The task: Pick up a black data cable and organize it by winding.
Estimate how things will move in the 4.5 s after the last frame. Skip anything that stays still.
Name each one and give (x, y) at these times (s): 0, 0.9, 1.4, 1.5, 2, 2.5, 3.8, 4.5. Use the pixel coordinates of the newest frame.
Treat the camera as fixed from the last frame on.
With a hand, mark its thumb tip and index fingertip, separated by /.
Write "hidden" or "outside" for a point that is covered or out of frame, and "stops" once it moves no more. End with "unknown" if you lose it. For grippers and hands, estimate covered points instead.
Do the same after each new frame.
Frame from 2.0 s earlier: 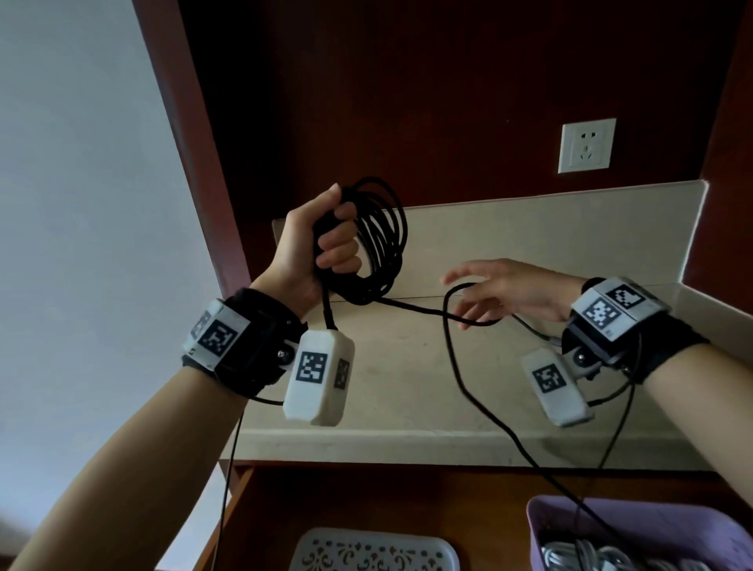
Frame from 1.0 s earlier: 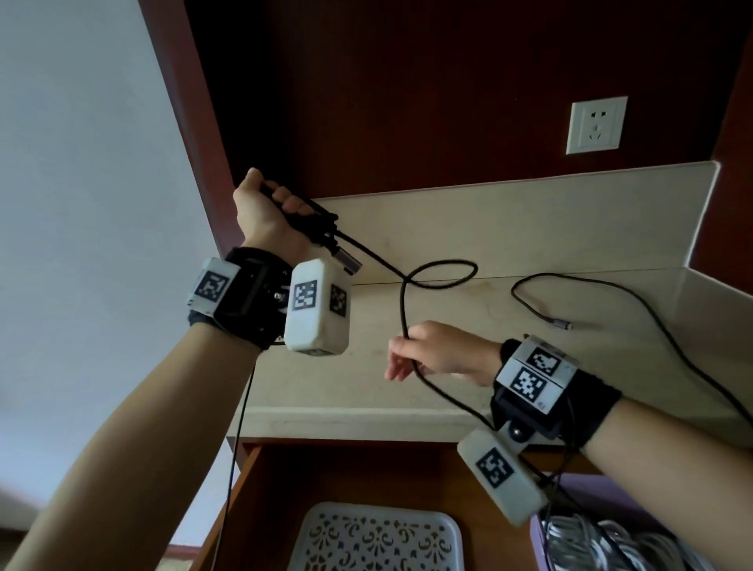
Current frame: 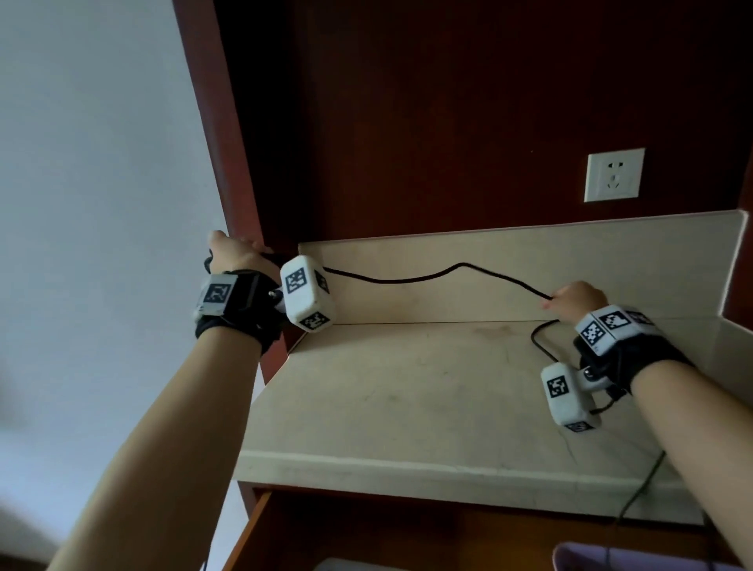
black data cable: (347, 274) (353, 265) (362, 275) (363, 278) (362, 302) (338, 366) (293, 361) (378, 353)
left hand: (223, 235)/(238, 246) (291, 219)/(310, 241) (302, 224)/(321, 254) (304, 227)/(324, 256) (291, 256)/(312, 281) (277, 346)/(285, 361) (251, 298)/(262, 329) (342, 308)/(344, 342)
right hand: (545, 303)/(551, 310) (427, 340)/(441, 356) (413, 332)/(426, 366) (402, 365)/(423, 389) (443, 370)/(448, 391) (575, 355)/(572, 351) (390, 419)/(375, 397) (438, 375)/(462, 350)

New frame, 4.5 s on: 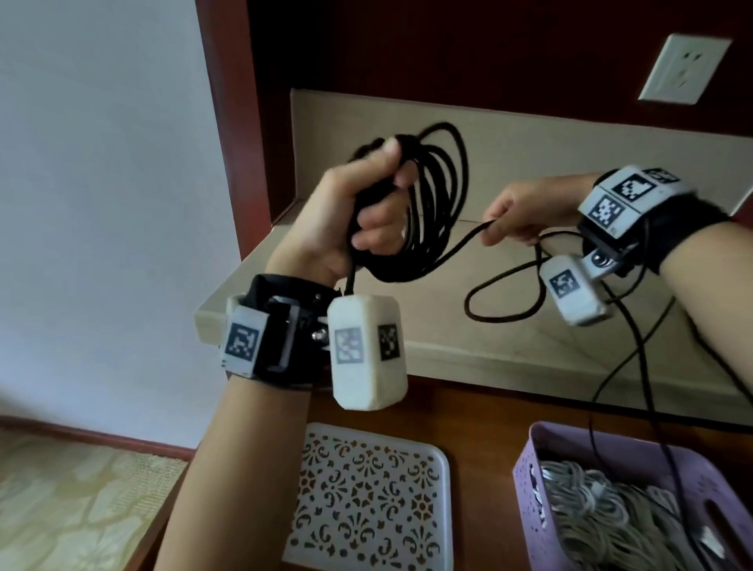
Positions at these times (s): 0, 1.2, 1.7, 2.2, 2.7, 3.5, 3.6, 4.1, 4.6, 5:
black data cable: (424, 218) (391, 192) (389, 215) (391, 234) (353, 232) (387, 183) (399, 174) (482, 176) (465, 142) (493, 200)
left hand: (400, 143)/(405, 186) (423, 161)/(424, 204) (375, 180)/(386, 208) (361, 179)/(385, 196) (300, 176)/(301, 189) (340, 112)/(340, 142) (352, 96)/(353, 126) (541, 95)/(477, 125) (498, 158)/(500, 180) (550, 130)/(519, 181)
right hand: (475, 257)/(510, 231) (431, 202)/(438, 206) (445, 262)/(436, 256) (417, 289)/(410, 318) (497, 293)/(511, 287) (457, 224)/(473, 164) (457, 199)/(454, 171) (525, 195)/(567, 212) (550, 211)/(555, 223) (532, 181)/(558, 200)

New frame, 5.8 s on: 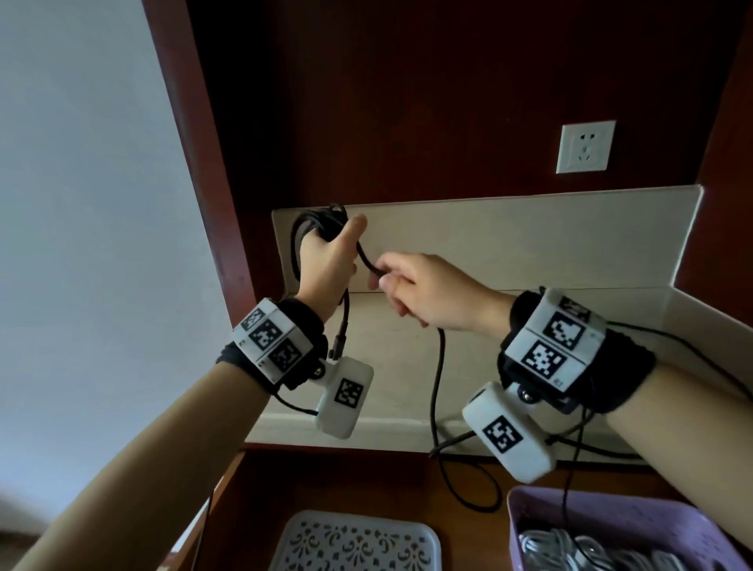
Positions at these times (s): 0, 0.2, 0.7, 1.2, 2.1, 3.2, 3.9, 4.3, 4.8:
black data cable: (327, 226) (305, 201) (393, 227) (291, 207) (280, 256) (367, 306) (330, 217) (341, 76) (410, 277)
left hand: (358, 213)/(348, 237) (331, 190)/(342, 216) (343, 160)/(350, 192) (219, 153)/(231, 173) (222, 201)/(226, 221) (393, 301)/(400, 322) (276, 161)/(298, 181) outside/(269, 9) (466, 267)/(455, 302)
right hand: (380, 275)/(373, 290) (378, 294)/(380, 320) (427, 308)/(457, 297) (414, 297)/(439, 306) (387, 269)/(394, 275) (458, 365)/(426, 349) (466, 324)/(481, 309) (488, 230)/(499, 257) (503, 205)/(514, 212)

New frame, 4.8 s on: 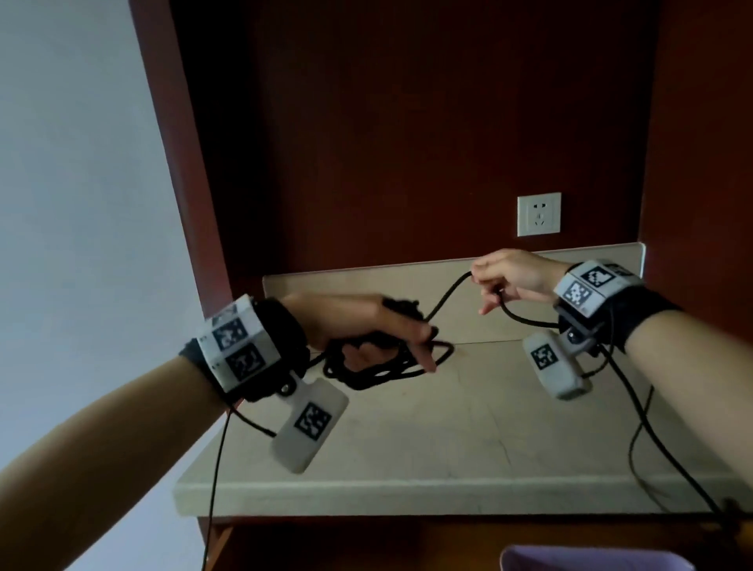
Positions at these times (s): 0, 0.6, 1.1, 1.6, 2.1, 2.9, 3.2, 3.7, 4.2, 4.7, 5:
black data cable: (388, 344) (362, 299) (352, 254) (391, 347) (370, 315) (353, 270) (317, 227) (316, 246) (386, 320) (373, 276) (388, 320)
left hand: (432, 337)/(426, 367) (364, 234)/(376, 274) (308, 191)/(330, 206) (415, 348)/(421, 367) (377, 263)/(386, 310) (341, 219)/(357, 243) (288, 189)/(310, 191) (311, 191)/(314, 206) (405, 275)/(408, 277) (338, 233)/(347, 248) (377, 305)/(369, 308)
right hand: (466, 275)/(475, 282) (405, 289)/(390, 293) (432, 305)/(451, 328) (449, 305)/(476, 316) (403, 303)/(397, 316) (429, 283)/(426, 300) (410, 278)/(412, 292) (432, 224)/(425, 236) (397, 233)/(392, 243) (440, 295)/(437, 311) (420, 282)/(418, 298)

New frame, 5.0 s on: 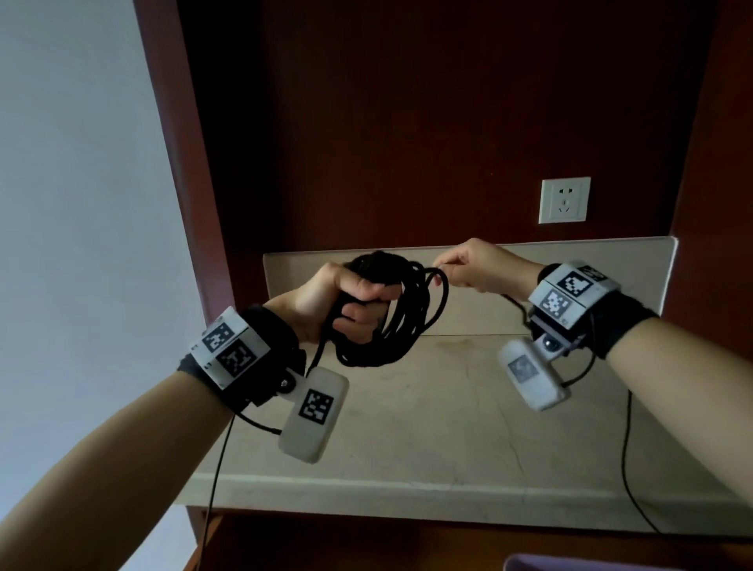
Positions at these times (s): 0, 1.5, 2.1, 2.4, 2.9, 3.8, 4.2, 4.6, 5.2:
black data cable: (398, 310) (385, 306) (396, 327) (394, 327) (391, 344) (392, 359) (382, 345) (376, 340) (408, 345)
left hand: (389, 294)/(379, 296) (376, 312)/(376, 306) (397, 328)/(399, 326) (402, 330)/(399, 333) (398, 338)/(393, 340) (386, 343)/(399, 343) (379, 311)/(384, 325) (366, 309)/(378, 318) (420, 392)/(400, 309)
right hand: (435, 268)/(432, 286) (382, 384)/(417, 271) (392, 388)/(407, 318) (388, 392)/(390, 327) (374, 408)/(388, 340) (400, 381)/(403, 369) (389, 371)/(401, 343) (382, 393)/(397, 333) (428, 355)/(418, 325)

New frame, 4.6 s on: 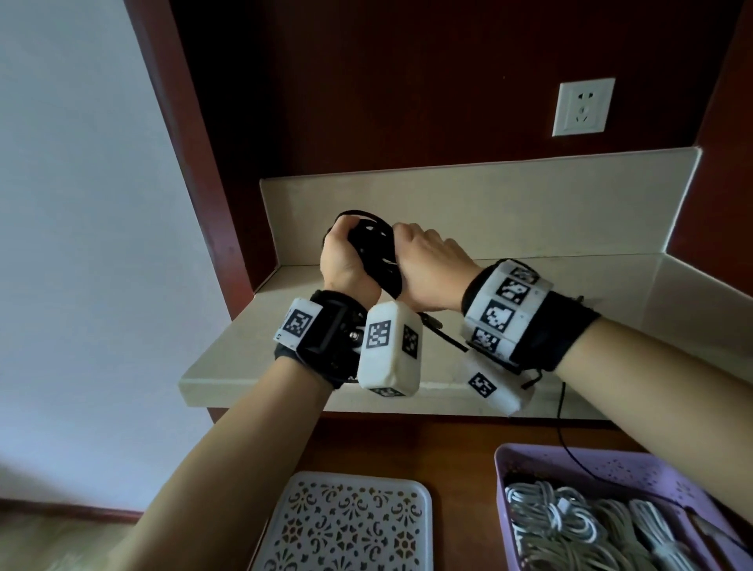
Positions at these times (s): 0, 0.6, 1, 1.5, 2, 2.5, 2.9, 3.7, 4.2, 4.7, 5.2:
black data cable: (376, 251) (410, 254) (423, 252) (361, 191) (355, 197) (415, 223) (385, 178) (423, 184) (417, 275) (444, 254) (394, 240)
left hand: (366, 219)/(378, 228) (421, 299)/(401, 221) (416, 254)/(412, 244) (356, 225)/(339, 221) (334, 219)/(322, 212) (393, 242)/(383, 214) (365, 198)/(351, 186) (415, 227)/(405, 209) (401, 265)/(390, 261) (433, 293)/(422, 263) (403, 226)/(412, 249)
right hand: (383, 302)/(398, 245) (429, 264)/(420, 235) (437, 250)/(419, 227) (448, 215)/(442, 224) (433, 206)/(430, 225) (405, 160)/(416, 175) (433, 250)/(421, 248) (446, 227)/(438, 249) (413, 246)/(430, 262) (430, 228)/(436, 246) (405, 215)/(413, 236)

